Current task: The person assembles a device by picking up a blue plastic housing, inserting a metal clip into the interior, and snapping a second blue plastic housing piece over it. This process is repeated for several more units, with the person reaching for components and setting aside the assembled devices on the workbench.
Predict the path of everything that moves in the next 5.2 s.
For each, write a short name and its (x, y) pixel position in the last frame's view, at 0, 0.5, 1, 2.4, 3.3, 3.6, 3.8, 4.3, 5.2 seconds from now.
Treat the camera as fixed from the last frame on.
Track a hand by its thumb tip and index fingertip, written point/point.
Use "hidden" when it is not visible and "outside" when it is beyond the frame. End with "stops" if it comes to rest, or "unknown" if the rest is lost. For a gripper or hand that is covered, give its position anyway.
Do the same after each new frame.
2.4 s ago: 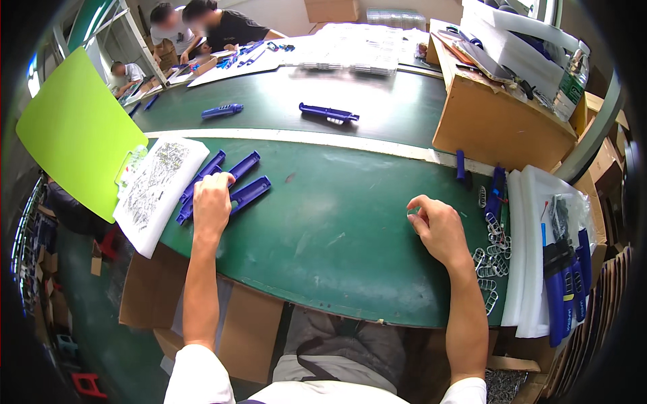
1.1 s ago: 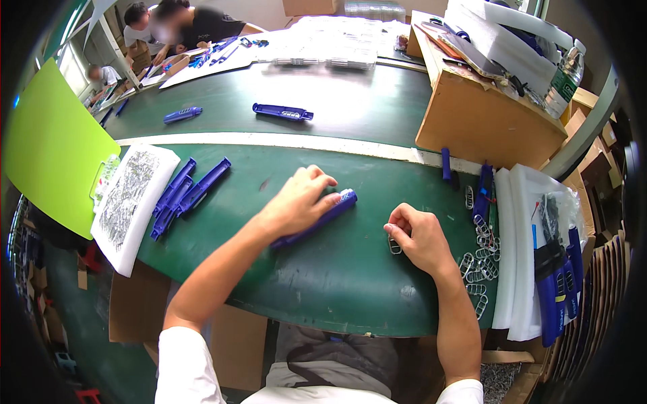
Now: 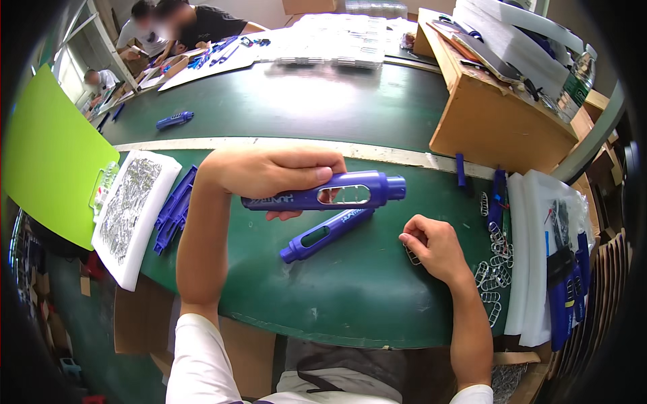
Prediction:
blue plastic housing: (328, 232) (328, 232) (328, 232) (351, 242) (376, 250) (376, 251) (376, 253) (380, 255) (385, 260)
blue plastic housing: (323, 192) (325, 197) (332, 120) (286, 136) stops
oval metal clip: (412, 254) (413, 254) (410, 253) (400, 245) (388, 241) (388, 244) (389, 244) (391, 246) hidden
left hand: (335, 172)/(329, 194) (340, 183)/(327, 202) (324, 122)/(320, 118) (373, 242)/(367, 226) (365, 259)/(382, 223) (364, 262)/(385, 225) (359, 263)/(387, 226) (360, 266)/(389, 229) (378, 262)/(376, 253)
right hand: (402, 236)/(409, 237) (402, 237)/(409, 237) (399, 235)/(405, 235) (407, 229)/(404, 229) (391, 234)/(394, 232) (394, 236)/(397, 233) (395, 236)/(399, 233) (394, 236)/(405, 232) (384, 257)/(389, 249)

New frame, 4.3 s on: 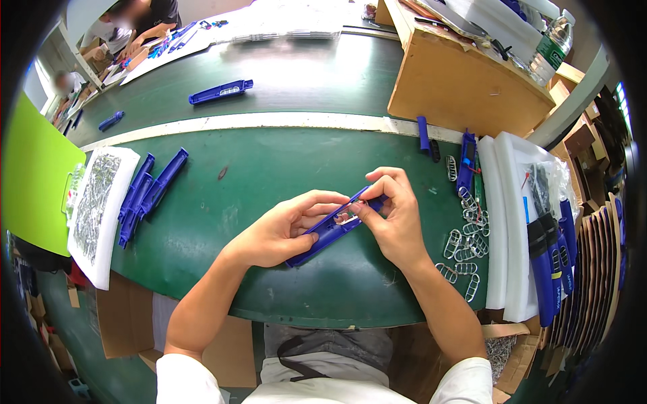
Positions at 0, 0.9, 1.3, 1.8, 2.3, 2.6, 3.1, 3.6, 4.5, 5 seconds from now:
blue plastic housing: (332, 227) (340, 232) (337, 231) (337, 232) (336, 233) (338, 228) (349, 206) (375, 210) (352, 226) (348, 216)
oval metal clip: (347, 216) hidden hidden hidden hidden hidden (350, 202) (372, 201) (341, 207) (349, 205)
left hand: (313, 241)/(342, 198) (334, 235)/(332, 226) (327, 233)/(327, 224) (325, 234)/(327, 223) (325, 236)/(329, 224) (328, 228)/(329, 221) (341, 216)/(341, 209) (346, 228)/(332, 219) (344, 226)/(337, 191) (343, 216)/(340, 206)
right hand: (349, 206)/(360, 201) (340, 230)/(346, 220) (348, 224)/(347, 220) (337, 232)/(346, 225) (342, 228)/(348, 226) (343, 219)/(348, 214) (343, 207)/(344, 190) (377, 179)/(361, 188) (334, 213)/(339, 214) (337, 211)/(347, 202)

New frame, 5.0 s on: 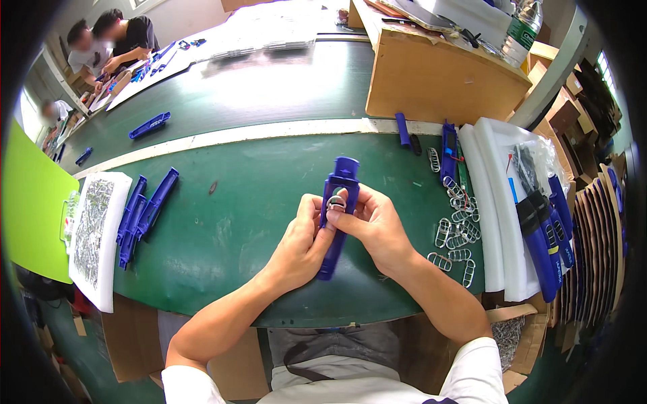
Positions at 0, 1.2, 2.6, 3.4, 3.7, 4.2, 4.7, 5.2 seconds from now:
blue plastic housing: (337, 216) (323, 219) (326, 218) (329, 220) (330, 217) (327, 201) (337, 209) (340, 206)
oval metal clip: (337, 205) (333, 217) (328, 221) hidden hidden (325, 201) (338, 195) (342, 195)
left hand: (333, 217)/(329, 208) (323, 224)/(322, 224) (314, 223)/(315, 221) (316, 223)/(317, 218) (316, 219)/(315, 216) (321, 209)/(319, 217) (336, 218)/(342, 208) (339, 228)/(344, 193)
right hand: (326, 212)/(334, 202) (345, 214)/(359, 213) (329, 216)/(334, 208) (332, 215)/(336, 211) (337, 209)/(337, 205) (333, 188)/(346, 168) (341, 183)/(312, 198) (346, 180)/(320, 194)

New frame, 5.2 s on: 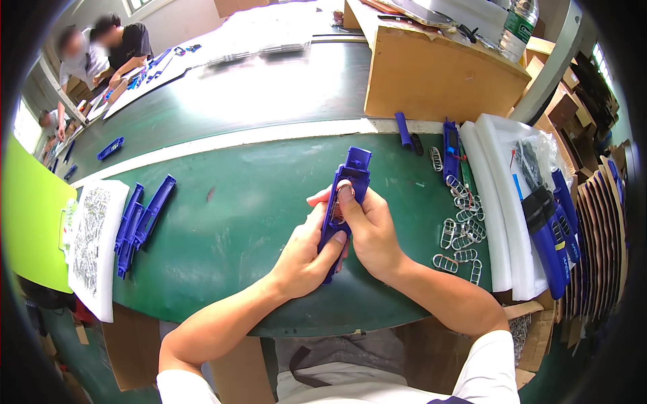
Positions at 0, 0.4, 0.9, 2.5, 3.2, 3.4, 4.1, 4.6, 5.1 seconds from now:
blue plastic housing: (341, 210) (329, 206) (331, 204) (336, 209) (329, 206) (326, 206) (328, 214) (328, 217) (319, 211)
oval metal clip: (343, 198) (330, 194) (336, 203) (335, 208) (331, 205) (328, 206) (329, 215) (331, 218) (326, 211)
left hand: (341, 233)/(344, 196) (332, 222)/(338, 209) (334, 220)/(333, 211) (333, 214)/(341, 199) (322, 213)/(319, 216) (325, 214)/(318, 220) (326, 218)/(318, 230) (325, 222)/(319, 227) (317, 231)/(310, 195)
right hand: (347, 183)/(320, 198) (343, 192)/(352, 173) (341, 191)/(350, 186) (340, 187)/(340, 182) (336, 198)/(335, 192) (333, 202)/(330, 199) (330, 204)/(336, 193) (335, 206)/(341, 197) (340, 221)/(336, 191)

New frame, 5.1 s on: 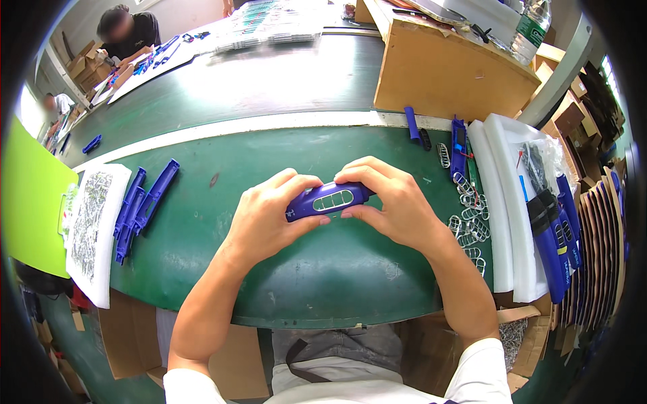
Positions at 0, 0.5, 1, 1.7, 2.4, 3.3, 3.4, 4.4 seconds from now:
blue plastic housing: (326, 201) (325, 201) (318, 201) (310, 203) (317, 211) (345, 202) (321, 197) (260, 75)
oval metal clip: (333, 201) (334, 202) (331, 204) (323, 211) (327, 212) (351, 198) (325, 195) (248, 87)
left hand: (322, 221)/(316, 185) (323, 221)/(317, 184) (313, 211)/(313, 192) (311, 215)/(307, 197) (317, 210)/(318, 201) (288, 212)/(290, 200) (257, 187)/(266, 179) (180, 162)/(166, 159)
right hand: (346, 212)/(343, 181) (345, 213)/(342, 181) (343, 215)/(341, 185) (343, 213)/(334, 191) (340, 215)/(333, 196) (356, 189)/(355, 176) (361, 175)/(370, 162) (446, 173)/(446, 154)

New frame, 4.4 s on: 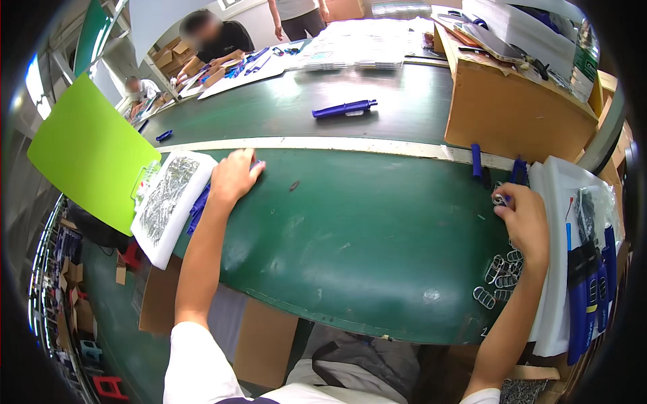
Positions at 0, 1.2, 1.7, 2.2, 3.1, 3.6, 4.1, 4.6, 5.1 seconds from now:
blue plastic housing: (231, 182) (368, 201) (371, 215) (360, 219) (361, 219) (359, 223) (358, 219) (365, 224) (366, 229)
oval metal clip: (499, 200) (411, 209) (396, 219) (391, 226) (395, 228) (394, 230) (393, 229) (388, 235) (389, 240)
left hand: (262, 165)/(250, 159) (363, 233)/(367, 219) (367, 232)/(381, 220) (375, 237)/(386, 227) (371, 239)/(384, 229) (374, 241)/(385, 227) (379, 232)/(379, 233) (372, 235)/(375, 228) (379, 236)/(378, 232)
right hand: (499, 211)/(502, 193) (421, 206)/(416, 212) (404, 216)/(409, 211) (401, 225)/(409, 225) (407, 222)/(409, 218) (403, 225)/(410, 224) (401, 221)/(413, 214) (395, 232)/(395, 223) (394, 233)/(393, 227)

